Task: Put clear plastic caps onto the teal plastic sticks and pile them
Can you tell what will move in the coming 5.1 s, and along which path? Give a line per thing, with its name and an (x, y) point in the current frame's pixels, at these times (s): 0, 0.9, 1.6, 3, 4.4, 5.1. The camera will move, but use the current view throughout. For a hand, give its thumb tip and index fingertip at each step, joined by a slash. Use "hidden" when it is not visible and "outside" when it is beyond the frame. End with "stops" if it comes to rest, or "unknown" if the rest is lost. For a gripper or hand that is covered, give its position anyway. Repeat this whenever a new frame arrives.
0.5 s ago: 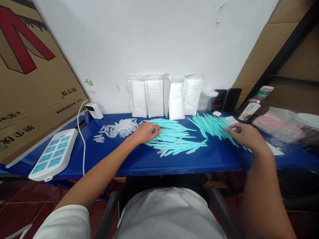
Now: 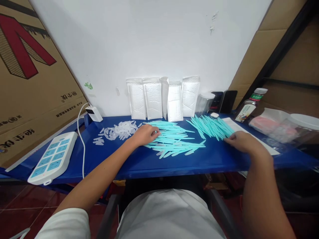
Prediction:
left hand: (160, 134)/(159, 135) (160, 134)/(159, 135) (160, 135)/(159, 136) (161, 128)/(160, 129) stops

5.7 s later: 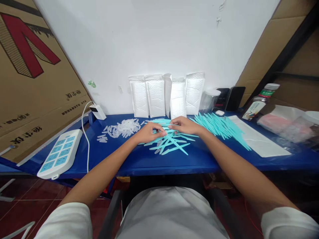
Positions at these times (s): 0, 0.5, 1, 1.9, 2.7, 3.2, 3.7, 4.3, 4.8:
bunch of teal plastic sticks: (167, 124) (170, 123) (177, 112) (192, 107) (173, 123) (179, 119) (217, 94) (192, 109) (195, 112)
left hand: (168, 133)/(166, 136) (166, 131)/(164, 135) (161, 122)/(160, 125) (136, 120)/(133, 121) (162, 121)/(162, 122) (150, 112)/(148, 115) (148, 114)/(148, 116) (149, 114)/(149, 117) (151, 115)/(150, 117)
right hand: (168, 129)/(173, 131) (175, 126)/(179, 128) (178, 111)/(178, 121) (191, 113)/(194, 115) (169, 127)/(173, 134) (176, 123)/(184, 129) (210, 93)/(212, 103) (184, 106)/(186, 114) (190, 109)/(191, 116)

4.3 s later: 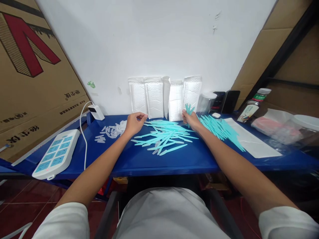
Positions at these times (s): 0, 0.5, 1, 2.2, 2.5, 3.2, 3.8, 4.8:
bunch of teal plastic sticks: (189, 111) (192, 114) (193, 120) hidden hidden hidden hidden hidden
few teal plastic sticks: hidden hidden hidden hidden hidden hidden (174, 111) (172, 116)
left hand: (147, 115)/(147, 118) (149, 116)/(148, 119) (150, 116)/(149, 118) (129, 116)/(128, 117) (132, 120)/(131, 120) (148, 128)/(148, 128) (149, 122)/(148, 127) (164, 127)/(162, 131)
right hand: (182, 108)/(184, 116) (187, 111)/(189, 118) (190, 122)/(195, 120) (175, 131)/(177, 127) (175, 131)/(178, 130) (175, 126)/(177, 128) (175, 113)/(179, 121) (165, 124)/(169, 122)

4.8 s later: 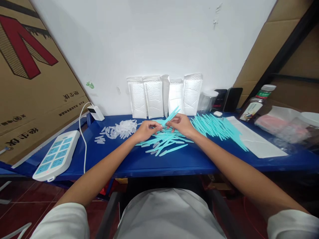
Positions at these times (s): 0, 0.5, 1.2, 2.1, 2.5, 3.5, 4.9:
few teal plastic sticks: (171, 116) (167, 113) (172, 114) (173, 117) (204, 101) hidden hidden
left hand: (163, 127)/(162, 131) (162, 124)/(160, 128) (163, 124)/(162, 127) (166, 128)/(165, 131) (158, 123)/(156, 126) (157, 123)/(157, 124) (143, 122)/(139, 123)
right hand: (164, 124)/(169, 122) (171, 113)/(177, 112) (172, 111)/(169, 117) (172, 117)/(168, 123) (201, 101)/(201, 106) (219, 122)/(209, 120) (170, 135)/(173, 130)

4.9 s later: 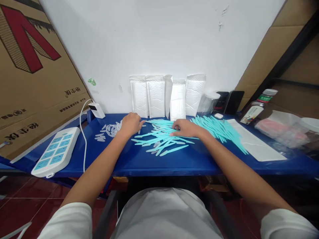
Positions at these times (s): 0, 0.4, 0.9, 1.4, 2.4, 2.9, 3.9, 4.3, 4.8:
bunch of teal plastic sticks: hidden hidden hidden (164, 122) (173, 122) (169, 125) (169, 134) (171, 135) (177, 120)
left hand: (144, 121)/(140, 122) (155, 127)/(154, 128) (154, 119)/(153, 122) (156, 119)/(154, 128) (151, 114)/(149, 119) (159, 122)/(158, 126) (162, 123)/(161, 127) (161, 120)/(159, 125) (134, 119)/(132, 122)
right hand: (171, 135)/(174, 131) (170, 130)/(174, 129) (170, 123)/(174, 126) (168, 121)/(171, 125) (171, 126)/(173, 130) (168, 129)/(166, 132) (165, 135)/(166, 144) (167, 134)/(171, 142) (174, 122)/(175, 129)

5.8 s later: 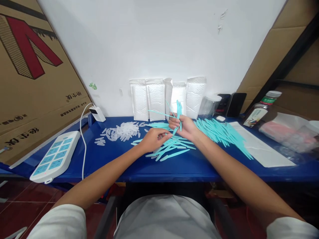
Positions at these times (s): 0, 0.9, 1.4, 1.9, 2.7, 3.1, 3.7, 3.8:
bunch of teal plastic sticks: (178, 113) (181, 109) (180, 108) (177, 112) (173, 117) (170, 125) (185, 112) (187, 111)
left hand: (172, 136)/(170, 138) (167, 130)/(165, 135) (160, 126)/(158, 129) (156, 125)/(156, 127) (158, 123)/(157, 125) (162, 126)/(159, 126) (160, 124)/(159, 125) (160, 124)/(159, 126)

